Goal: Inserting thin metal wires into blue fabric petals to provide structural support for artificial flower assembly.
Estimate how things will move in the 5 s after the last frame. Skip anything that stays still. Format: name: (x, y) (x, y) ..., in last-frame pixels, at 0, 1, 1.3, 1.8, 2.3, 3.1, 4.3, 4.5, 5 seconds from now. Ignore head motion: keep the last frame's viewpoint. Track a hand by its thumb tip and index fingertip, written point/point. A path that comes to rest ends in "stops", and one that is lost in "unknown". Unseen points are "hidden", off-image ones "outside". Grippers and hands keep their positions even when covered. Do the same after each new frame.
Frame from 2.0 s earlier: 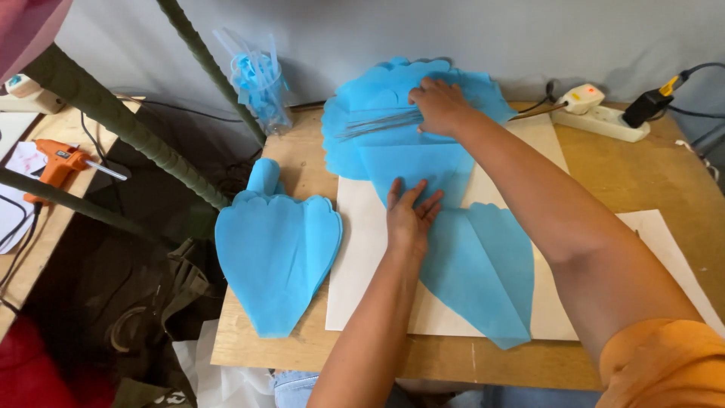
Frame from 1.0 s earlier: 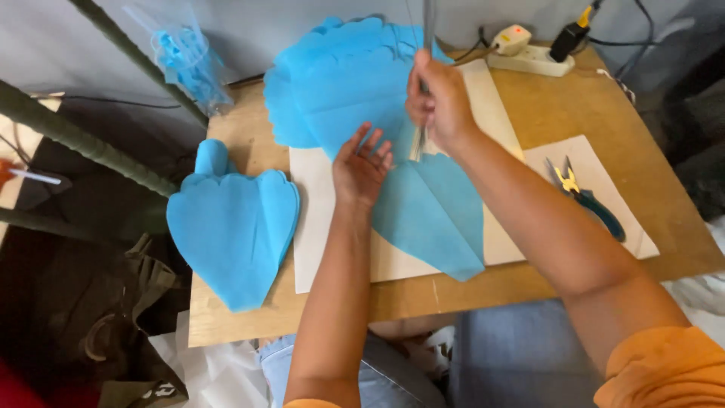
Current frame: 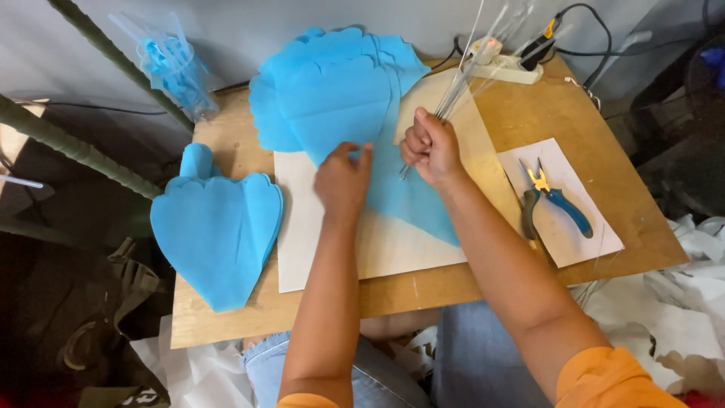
bundle of thin metal wires: (457, 91) (396, 265) (369, 247) (426, 238) (418, 245) (423, 247) stops
left hand: (371, 152)/(356, 151) (413, 297)/(407, 276) (399, 277)/(389, 265) (426, 291)/(425, 281) (431, 287)/(430, 277) (432, 290)/(429, 282) stops
right hand: (423, 108)/(432, 143) (409, 287)/(408, 312) (401, 299)/(401, 314) (429, 272)/(429, 265) (433, 272)/(432, 264) (431, 282)/(431, 273) (434, 281)/(433, 273) (433, 278)/(430, 268) (429, 278)/(430, 275)

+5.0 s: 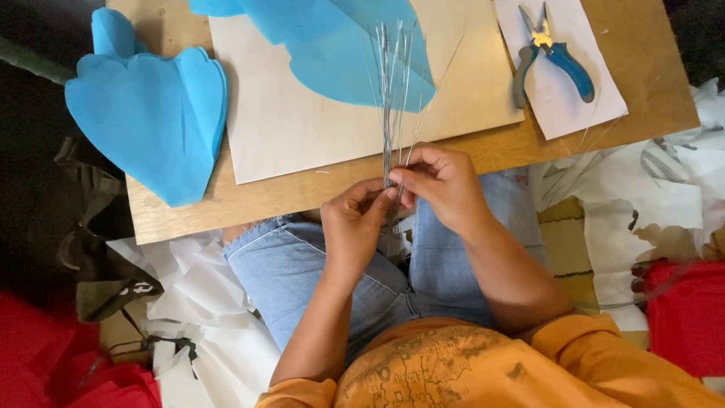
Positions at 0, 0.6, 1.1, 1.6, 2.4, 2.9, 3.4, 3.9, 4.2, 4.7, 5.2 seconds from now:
bundle of thin metal wires: (389, 136) (387, 142) (394, 139) (396, 143) (399, 144) (398, 144) (403, 145) stops

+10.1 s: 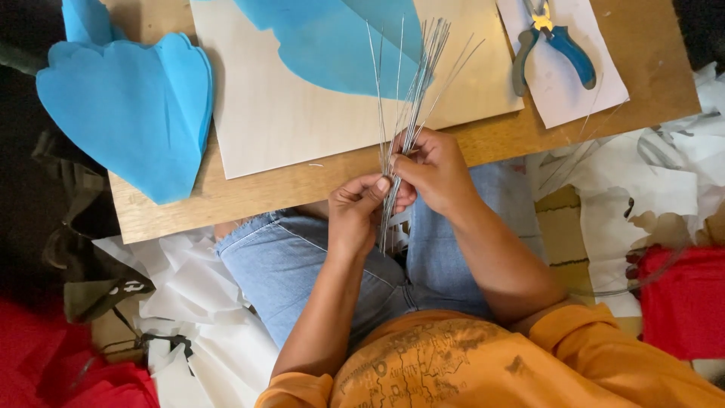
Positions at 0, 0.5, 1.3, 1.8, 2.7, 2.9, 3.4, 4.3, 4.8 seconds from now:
bundle of thin metal wires: (409, 130) (405, 128) (678, 89) outside outside outside outside outside outside
single creased blue fabric petal: (353, 39) (353, 39) (353, 39) (353, 39) (352, 103) (344, 94) (342, 103) stops
left hand: (389, 179)/(390, 174) (389, 182)/(388, 175) (369, 191)/(366, 158) (343, 131)/(327, 94) (350, 155)/(325, 134) (328, 150)/(308, 117) (274, 213)/(269, 201) (263, 251)/(260, 238) (282, 250)/(284, 241)
right hand: (395, 164)/(390, 156) (382, 164)/(384, 158) (580, 83)/(543, 114) (495, 42)/(495, 89) outside outside outside outside outside

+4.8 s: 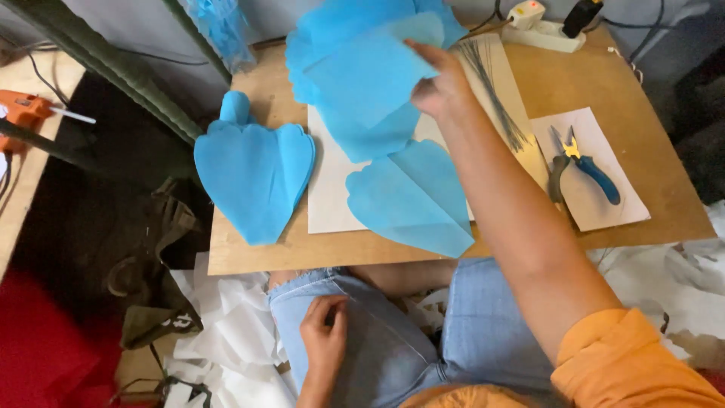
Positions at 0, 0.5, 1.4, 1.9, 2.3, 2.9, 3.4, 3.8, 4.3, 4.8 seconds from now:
small bunch of blue fabric petals: (374, 70) (408, 215) (234, 362) (249, 346) (403, 184) (391, 191) (447, 178) stops
scalloped blue fabric petal: (368, 134) (374, 125) (374, 125) (370, 91) (382, 119) (403, 168) (402, 162) (434, 118) (406, 173) (391, 169)
left hand: (346, 306)/(350, 298) (340, 222)/(364, 203) (181, 404)/(185, 395) (188, 382)/(192, 363) (332, 198)/(340, 179) (348, 163)/(339, 166) (372, 218)/(356, 190) (406, 222)/(391, 191) (358, 195)/(336, 149) (368, 187)/(370, 164)
right hand: (419, 48)/(411, 51) (441, 211)/(440, 187) (400, 207)/(401, 184) (387, 101)/(378, 94) unknown

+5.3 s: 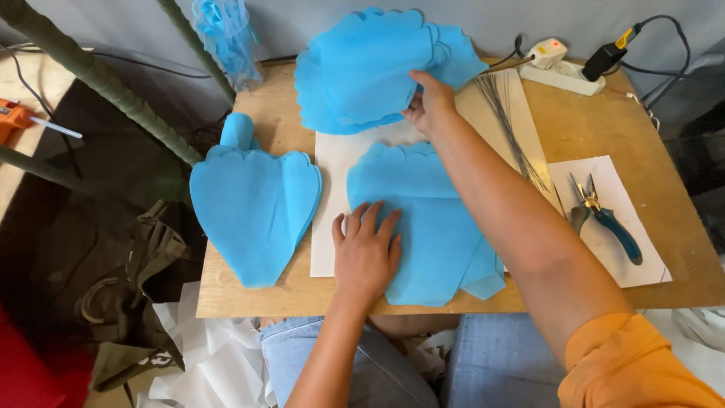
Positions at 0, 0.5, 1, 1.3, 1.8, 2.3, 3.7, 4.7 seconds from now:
bundle of thin metal wires: (510, 130) (510, 130) (510, 130) (510, 130) (510, 130) (510, 130) (541, 142) (567, 270)
layered blue fabric petals: (372, 68) (364, 37) (434, 234) (451, 232) (447, 214) (465, 202) (435, 201) (435, 201)
left hand: (396, 236)/(394, 211) (401, 236)/(397, 211) (392, 239)/(392, 222) (396, 237)/(393, 217) (382, 217)/(370, 191) (459, 232)/(441, 194) (460, 230)/(436, 195) (494, 274)/(491, 260)
right hand: (416, 72)/(413, 75) (400, 20)/(397, 9) (465, 237)/(466, 203) (475, 239)/(489, 204) (470, 225)/(499, 194) (475, 219)/(476, 191) (535, 150)/(535, 147) (491, 279)/(473, 276)

